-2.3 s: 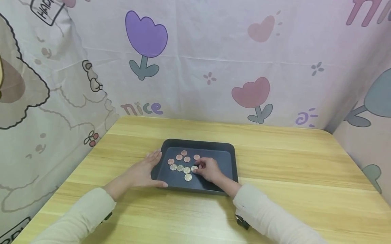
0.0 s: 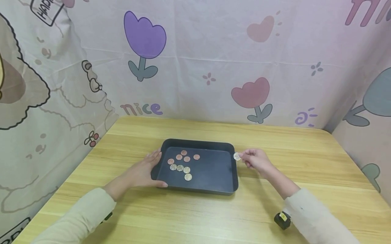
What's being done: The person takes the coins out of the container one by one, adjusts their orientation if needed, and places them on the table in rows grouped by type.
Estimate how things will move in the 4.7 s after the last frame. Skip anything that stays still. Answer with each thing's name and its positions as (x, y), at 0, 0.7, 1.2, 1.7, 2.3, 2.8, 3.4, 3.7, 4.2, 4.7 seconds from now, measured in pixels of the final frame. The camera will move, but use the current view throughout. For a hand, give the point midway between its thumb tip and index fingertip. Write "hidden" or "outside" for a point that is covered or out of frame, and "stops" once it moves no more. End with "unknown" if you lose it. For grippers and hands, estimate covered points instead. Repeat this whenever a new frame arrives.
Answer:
gold coin: (237, 157) (246, 163) stops
right hand: (237, 158) (247, 164) (246, 163) (238, 152) (211, 148) (195, 153) (191, 157) (192, 157) (192, 160) (199, 156)

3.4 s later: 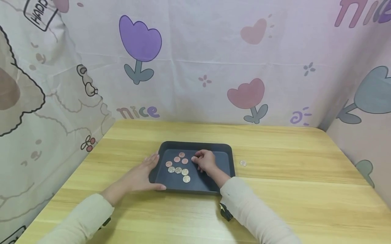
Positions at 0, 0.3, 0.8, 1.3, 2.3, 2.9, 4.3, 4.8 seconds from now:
copper coin: (194, 159) (194, 159) (194, 160) (199, 157) (229, 158) (245, 174) (244, 178) (244, 178)
right hand: (189, 159) (189, 159) (190, 162) (197, 158) (228, 159) (245, 176) (224, 162) (193, 165)

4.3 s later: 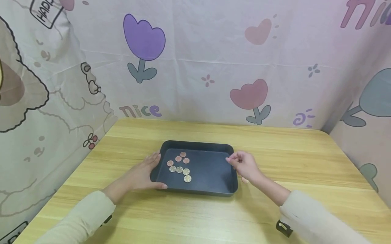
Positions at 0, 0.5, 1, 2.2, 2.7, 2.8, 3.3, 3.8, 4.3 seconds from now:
gold coin: (188, 179) (188, 179) (187, 179) (192, 178) (200, 168) (203, 166) (221, 160) (244, 161) (256, 164)
right hand: (225, 162) (195, 165) (186, 179) (189, 177) (199, 168) (202, 166) (221, 161) (243, 162) (257, 166)

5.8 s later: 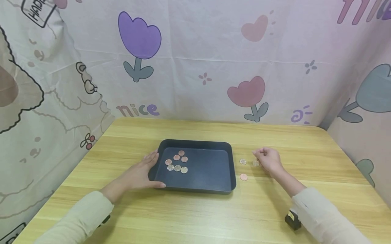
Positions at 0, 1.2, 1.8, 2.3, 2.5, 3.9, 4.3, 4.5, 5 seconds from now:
gold coin: (184, 169) (184, 169) (184, 170) (183, 171) (183, 171) (210, 162) (226, 162) (234, 164) (247, 168)
right hand: (252, 154) (190, 155) (179, 169) (178, 172) (178, 172) (209, 162) (226, 163) (233, 165) (247, 169)

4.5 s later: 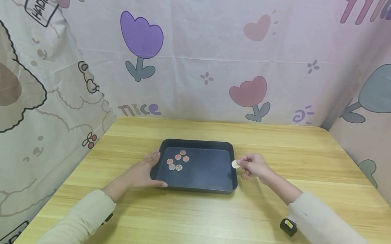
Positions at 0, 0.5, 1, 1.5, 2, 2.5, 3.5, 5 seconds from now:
gold coin: (236, 164) (249, 168) (257, 168) (262, 165) (267, 165) (269, 165) hidden (269, 165)
right hand: (234, 165) (248, 169) (257, 170) (262, 167) (268, 166) (270, 169) (259, 157) (182, 158)

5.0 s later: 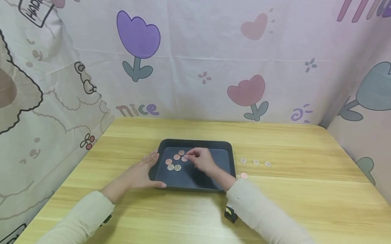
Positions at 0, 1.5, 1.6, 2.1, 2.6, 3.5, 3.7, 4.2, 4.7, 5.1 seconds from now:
gold coin: (178, 167) (182, 170) (183, 169) (201, 160) (216, 156) (249, 158) (255, 160) (271, 162) (280, 164) (280, 165)
right hand: (181, 158) (179, 169) (181, 169) (199, 161) (214, 157) (248, 159) (255, 161) (272, 163) (280, 167) (280, 169)

